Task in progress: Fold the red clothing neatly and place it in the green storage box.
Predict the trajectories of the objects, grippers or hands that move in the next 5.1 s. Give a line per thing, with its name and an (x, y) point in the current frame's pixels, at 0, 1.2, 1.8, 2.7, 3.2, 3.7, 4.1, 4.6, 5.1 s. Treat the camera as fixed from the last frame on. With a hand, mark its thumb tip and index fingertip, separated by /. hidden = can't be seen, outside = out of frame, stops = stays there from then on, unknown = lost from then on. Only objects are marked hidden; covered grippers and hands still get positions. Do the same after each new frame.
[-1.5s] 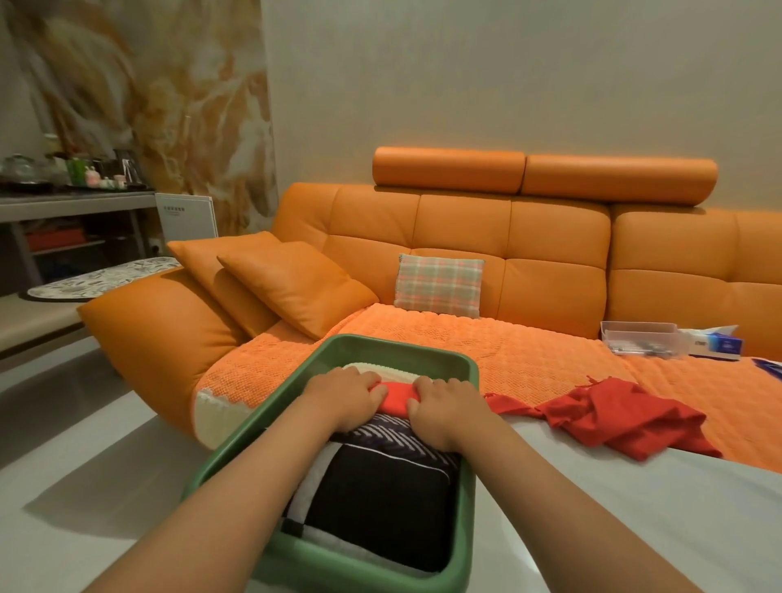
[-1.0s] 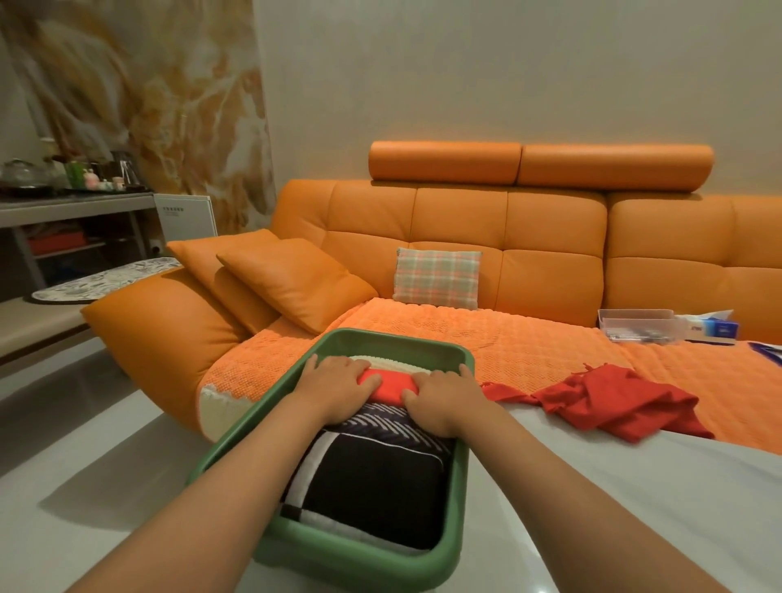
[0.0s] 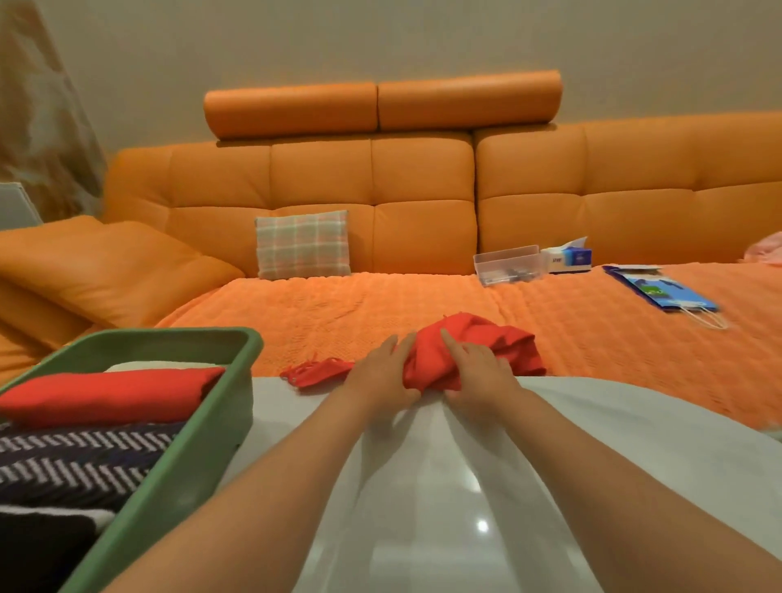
red fringed scarf: (440, 352) (418, 514) (381, 514) (352, 590) (358, 555) (434, 551) (453, 528) (440, 542) (494, 535)
left hand: (417, 395)/(413, 332) outside (296, 572)/(310, 544) outside (340, 565)/(374, 535) (542, 568)/(597, 507) (410, 565)/(431, 530) (331, 559)/(352, 556) (361, 564)/(344, 561)
right hand: (445, 389)/(442, 330) (486, 571)/(477, 546) (449, 579)/(427, 578) outside (448, 528)/(421, 503) (600, 530)/(549, 468) (626, 558)/(577, 525) outside/(434, 509) (610, 520)/(596, 475)

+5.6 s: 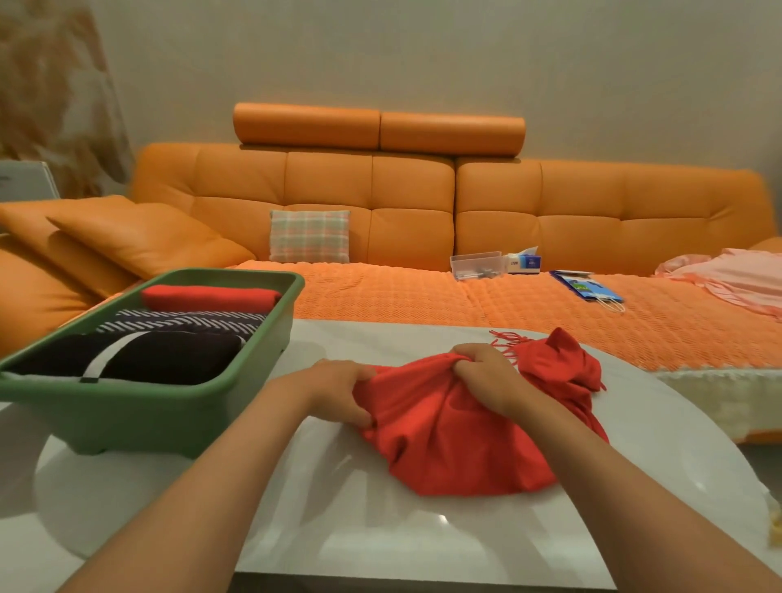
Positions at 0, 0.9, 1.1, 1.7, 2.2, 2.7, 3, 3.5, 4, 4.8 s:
red fringed scarf: (470, 424) (482, 431) (455, 403) (447, 405) (452, 409) (446, 426) (460, 404) (468, 388) (466, 371) (458, 400)
left hand: (374, 419)/(377, 396) (356, 376)/(390, 373) (333, 321)/(362, 314) (381, 402)/(391, 402) (348, 379)/(345, 392) (353, 433)/(358, 421) (353, 376)/(374, 365) (400, 424)/(429, 384) (399, 450)/(407, 431) (377, 395)/(377, 394)
right hand: (460, 367)/(452, 377) (456, 419)/(435, 373) (491, 370)/(462, 339) (435, 401)/(440, 394) (435, 354)/(458, 395) (476, 412)/(461, 383) (495, 396)/(471, 370) (452, 418)/(446, 412) (445, 397)/(414, 372) (484, 392)/(467, 371)

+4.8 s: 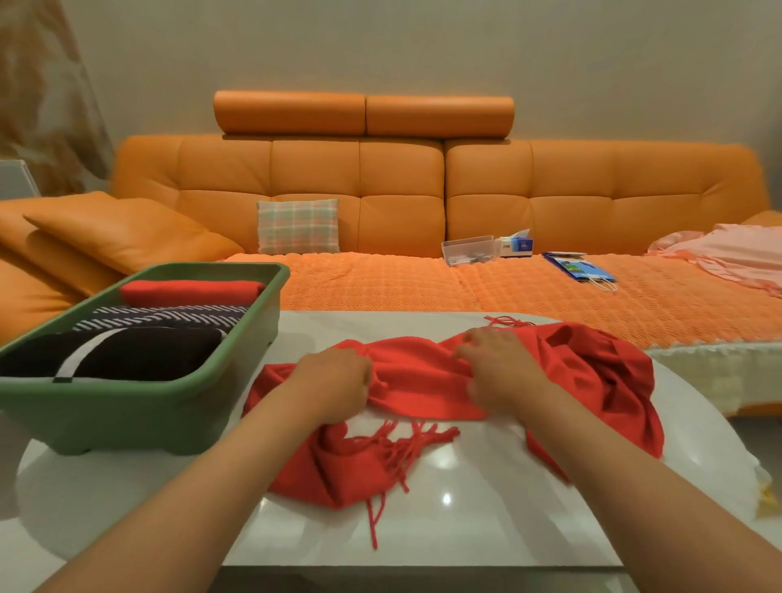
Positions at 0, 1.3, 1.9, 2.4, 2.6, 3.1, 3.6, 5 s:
red fringed scarf: (446, 385) (454, 380) (454, 435) (442, 409) (443, 402) (458, 398) (465, 372) (506, 419)
left hand: (363, 384)/(364, 382) (300, 374)/(333, 364) (352, 382)/(369, 362) (309, 310)/(320, 306) (375, 372)/(368, 367) (405, 386)/(400, 376) (327, 412)/(340, 423) (512, 324)/(525, 296)
right hand: (473, 376)/(455, 356) (472, 377)/(467, 393) (455, 377)/(423, 367) (465, 313)/(473, 295) (461, 356)/(446, 311) (472, 385)/(460, 373) (452, 423)/(452, 423) (556, 373)/(538, 351)

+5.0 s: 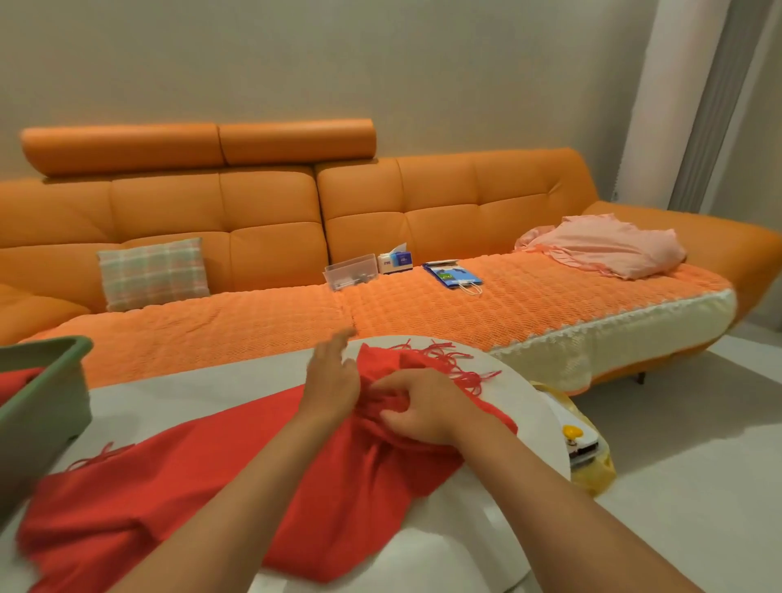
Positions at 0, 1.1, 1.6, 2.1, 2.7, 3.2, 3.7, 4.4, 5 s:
red fringed scarf: (342, 471) (362, 426) (344, 407) (301, 451) (311, 439) (308, 475) (278, 471) (313, 433) (288, 444)
left hand: (345, 362)/(356, 329) (317, 414)/(334, 402) (198, 479)/(204, 493) (95, 531)/(125, 547) (148, 429)/(150, 427) (130, 502)/(191, 462) (79, 374)/(91, 373) (109, 484)/(128, 448) (62, 523)/(89, 516)
right hand: (385, 409)/(369, 387) (366, 418)/(357, 386) (302, 488)/(285, 456) (248, 498)/(262, 521) (209, 437)/(201, 413) (212, 474)/(221, 461) (211, 373)/(211, 374) (189, 468)/(189, 437) (194, 523)/(180, 477)

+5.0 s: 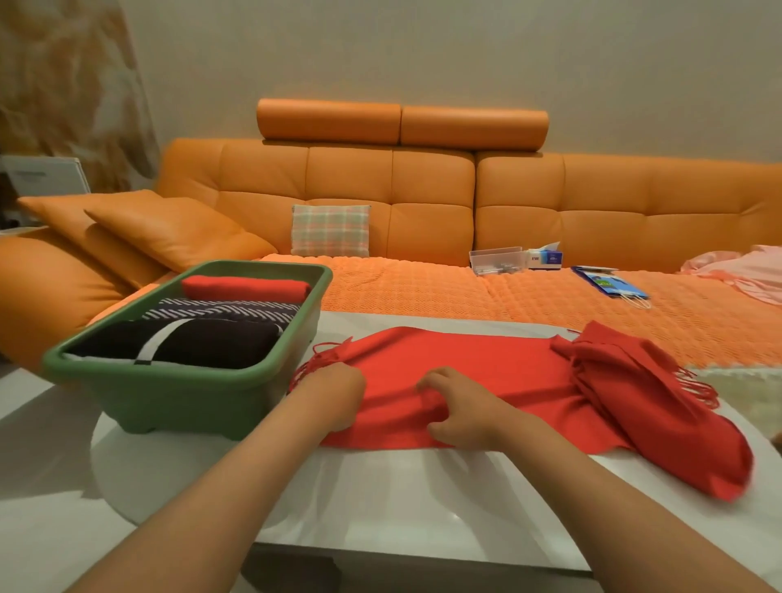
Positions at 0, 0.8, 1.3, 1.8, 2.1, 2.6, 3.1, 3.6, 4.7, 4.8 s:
red fringed scarf: (513, 389) (519, 406) (529, 404) (560, 399) (583, 417) (567, 395) (501, 382) (509, 384) (530, 397) (535, 398)
left hand: (344, 394)/(352, 397) (470, 464)/(453, 393) (351, 400)/(316, 383) (382, 319)/(376, 316) (541, 354)/(552, 345) (495, 412)/(488, 401) (417, 371)/(415, 361) (487, 423)/(480, 425) (383, 432)/(378, 417) (371, 427)/(370, 424)
right hand: (432, 426)/(415, 389) (570, 433)/(569, 426) (435, 436)/(430, 395) (469, 373)/(468, 354) (578, 358)/(571, 348) (578, 393)/(567, 366) (575, 392)/(560, 362) (605, 370)/(601, 359) (459, 383)/(451, 382) (480, 370)/(474, 372)

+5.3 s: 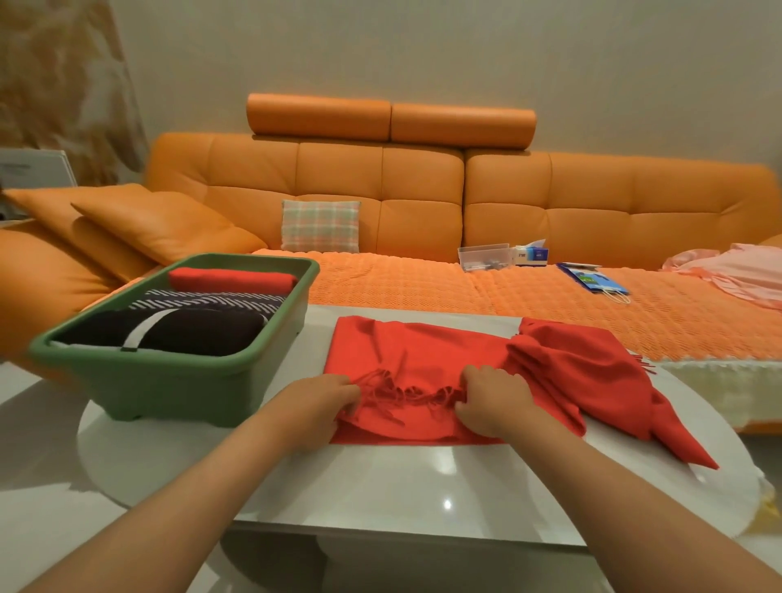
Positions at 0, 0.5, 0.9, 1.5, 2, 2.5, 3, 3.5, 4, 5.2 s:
red fringed scarf: (495, 364) (472, 389) (465, 390) (482, 397) (485, 398) (492, 403) (490, 397) (481, 401) (468, 401) (462, 399)
left hand: (331, 418)/(348, 411) (349, 399)/(337, 411) (415, 327)/(426, 324) (433, 344)/(448, 342) (451, 341)/(467, 342) (458, 349)/(467, 345) (453, 328)/(458, 318) (375, 329)/(395, 318) (362, 331)/(377, 326) (385, 327)/(387, 325)
right hand: (459, 396)/(468, 383) (481, 375)/(481, 373) (500, 330)/(477, 315) (545, 331)/(536, 329) (528, 351)/(515, 349) (514, 358)/(508, 347) (530, 329)/(530, 319) (457, 335)/(454, 329) (404, 365)/(420, 367) (459, 317)/(465, 328)

